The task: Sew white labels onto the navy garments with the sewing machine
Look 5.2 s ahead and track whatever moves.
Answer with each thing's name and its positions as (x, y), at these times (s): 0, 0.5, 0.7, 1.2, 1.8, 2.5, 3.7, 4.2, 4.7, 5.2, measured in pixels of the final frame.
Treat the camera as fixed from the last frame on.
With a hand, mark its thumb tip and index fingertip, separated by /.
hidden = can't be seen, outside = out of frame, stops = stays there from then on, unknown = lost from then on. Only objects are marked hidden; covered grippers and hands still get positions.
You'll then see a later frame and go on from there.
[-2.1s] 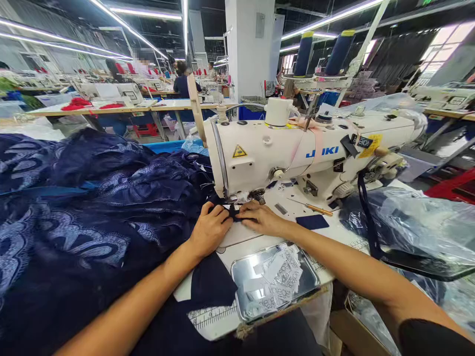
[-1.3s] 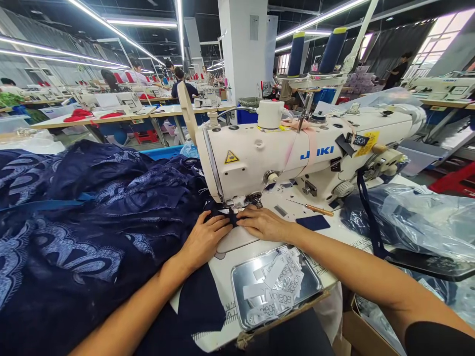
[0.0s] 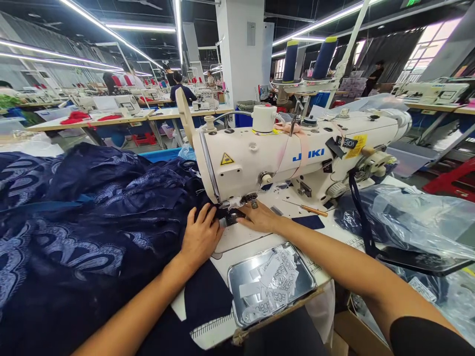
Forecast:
navy lace garment: (200, 297) (200, 297) (200, 297) (200, 297) (200, 297) (200, 286) (220, 263) (216, 265) (201, 251) (185, 262)
left hand: (222, 226)/(219, 224) (214, 220)/(222, 212) (214, 220)/(223, 213) (215, 219)/(223, 212) (217, 215)/(223, 209) (220, 267)/(217, 272) (236, 234)/(233, 237) (227, 241)/(223, 240) (239, 233)/(237, 242) (222, 242)/(224, 250)
right hand: (237, 221)/(235, 209) (251, 225)/(246, 223) (249, 224)/(247, 226) (246, 226)/(244, 228) (243, 224)/(241, 224) (268, 274)/(267, 272) (231, 228)/(232, 227) (249, 245)/(245, 231) (296, 219)/(294, 221) (242, 235)/(239, 230)

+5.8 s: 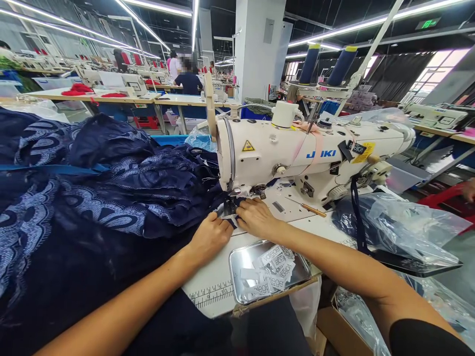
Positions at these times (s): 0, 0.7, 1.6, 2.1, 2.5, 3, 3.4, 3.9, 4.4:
navy lace garment: (191, 239) (191, 234) (192, 223) (190, 234) (188, 239) (190, 240) stops
small navy fabric tab: hidden (271, 215) hidden hidden (254, 221) (242, 224) (255, 217) (234, 221) (236, 223)
left hand: (225, 227)/(223, 236) (227, 222)/(224, 232) (223, 220)/(224, 230) (225, 223)/(224, 232) (225, 224)/(223, 234) (225, 225)/(223, 234) (227, 225)/(224, 236) (227, 226)/(229, 228) (229, 226)/(228, 231)
right hand: (239, 218)/(239, 218) (273, 206)/(265, 209) (272, 180)/(272, 177) (272, 188)/(266, 186) (265, 201)/(257, 199) (242, 224)/(244, 222) (256, 217)/(255, 224) (238, 217)/(240, 223) (237, 218)/(237, 223)

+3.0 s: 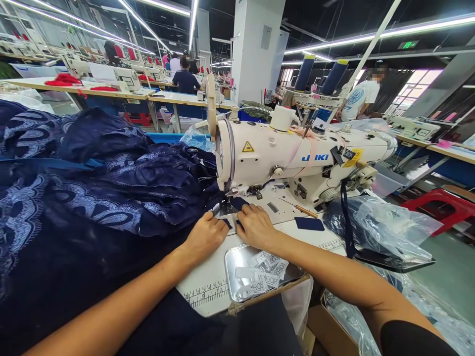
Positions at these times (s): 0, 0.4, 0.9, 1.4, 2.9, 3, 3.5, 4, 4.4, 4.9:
navy lace garment: (186, 239) (185, 238) (186, 236) (188, 237) (195, 225) (194, 226) (196, 223) (196, 218) (181, 201) (183, 204)
small navy fabric tab: (237, 223) (251, 217) (230, 221) (232, 223) (232, 211) (232, 212) (233, 210) (232, 207) (225, 205) (225, 209)
left hand: (222, 225)/(219, 234) (223, 225)/(220, 236) (224, 225)/(225, 227) (226, 225)/(224, 231) (229, 223)/(233, 226) (229, 223)/(233, 225) (230, 220)/(233, 223) (233, 218)/(233, 220) (202, 212)/(212, 210) (203, 213)/(213, 207)
right hand: (238, 224)/(239, 222) (252, 217)/(251, 224) (234, 217)/(235, 223) (233, 218)/(233, 223) (244, 212)/(231, 210) (244, 212)/(232, 210) (242, 210)/(231, 207) (242, 206)/(230, 205) (238, 221)/(233, 212) (235, 223)/(230, 216)

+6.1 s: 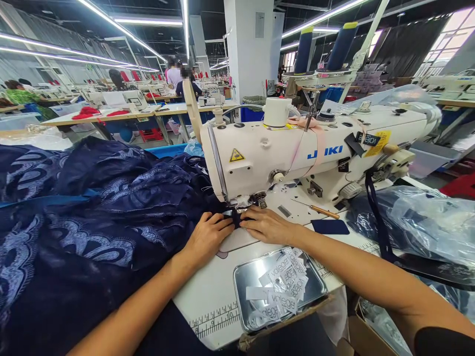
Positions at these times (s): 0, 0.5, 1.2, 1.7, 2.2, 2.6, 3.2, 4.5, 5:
navy lace garment: (193, 223) (195, 220) (194, 213) (186, 209) (188, 208) (187, 210) (187, 209) (177, 212) (183, 193)
navy lace garment: hidden hidden hidden hidden hidden hidden hidden outside (191, 269)
bundle of navy lace garments: (89, 223) (89, 223) (89, 223) (89, 223) (89, 223) (89, 223) (89, 223) outside outside
small navy fabric tab: (235, 218) (234, 215) (237, 216) (242, 214) (239, 215) (236, 216) (237, 216) (224, 237) hidden
left hand: (226, 230)/(235, 228) (224, 228)/(235, 225) (225, 218)/(231, 215) (222, 219)/(229, 211) (223, 217)/(229, 211) (222, 216)/(228, 210) (222, 214)/(226, 207) (181, 343)/outside (185, 232)/(182, 240)
right hand: (246, 228)/(239, 227) (245, 228)/(238, 225) (242, 225)/(237, 212) (251, 230)/(251, 222) (253, 224)/(251, 226) (251, 225)/(249, 227) (254, 216)/(251, 217) (132, 248)/(132, 227) (152, 198)/(157, 189)

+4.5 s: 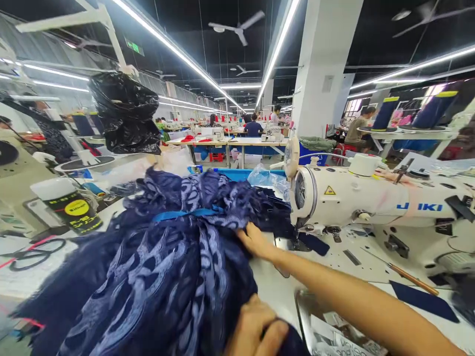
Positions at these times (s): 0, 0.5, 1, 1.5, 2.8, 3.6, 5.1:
navy lace garment: (263, 216) (260, 204) (268, 202) stops
navy lace garment: (278, 338) (263, 266) (272, 288) (285, 268) (278, 269) (282, 270) (267, 252)
bundle of navy lace garments: (152, 262) (207, 205) stops
white label: hidden hidden hidden hidden (350, 306) (314, 255) hidden
left hand: (281, 303)/(273, 332) (263, 233)/(256, 240) (270, 254)/(266, 261) (303, 246)/(300, 248) (315, 248)/(310, 251) (321, 249)/(314, 259) (305, 251)/(301, 258)
right hand: (234, 230)/(232, 217) (241, 201)/(242, 196) (292, 253)/(283, 246) (356, 270)/(355, 275) (356, 302)/(359, 313) (321, 246)/(324, 250) (349, 219)/(340, 217)

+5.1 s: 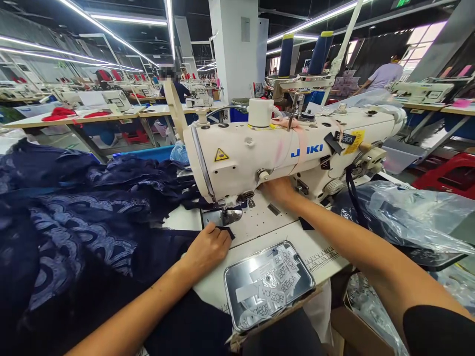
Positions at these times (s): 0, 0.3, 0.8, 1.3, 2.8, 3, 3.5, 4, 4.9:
navy lace garment: (178, 259) (178, 260) (175, 261) (173, 261) (177, 256) (177, 256) (181, 255) (180, 251) (166, 245)
small navy fabric tab: hidden (242, 218) (230, 231) (232, 235) (230, 227) (231, 227) (232, 224) (232, 220) (223, 218)
left hand: (225, 235)/(224, 243) (224, 237)/(223, 244) (223, 236)/(226, 238) (225, 238)/(223, 243) (225, 238)/(230, 239) (225, 236)/(231, 238) (225, 234)/(230, 235) (224, 229)/(231, 229) (215, 227)/(220, 221)
right hand: (266, 182)/(259, 182) (245, 226)/(244, 228) (233, 226)/(234, 233) (234, 233)/(229, 235) (242, 223)/(229, 221) (242, 221)/(228, 220) (241, 219)/(228, 218) (239, 214)/(228, 215) (234, 230)/(227, 224)

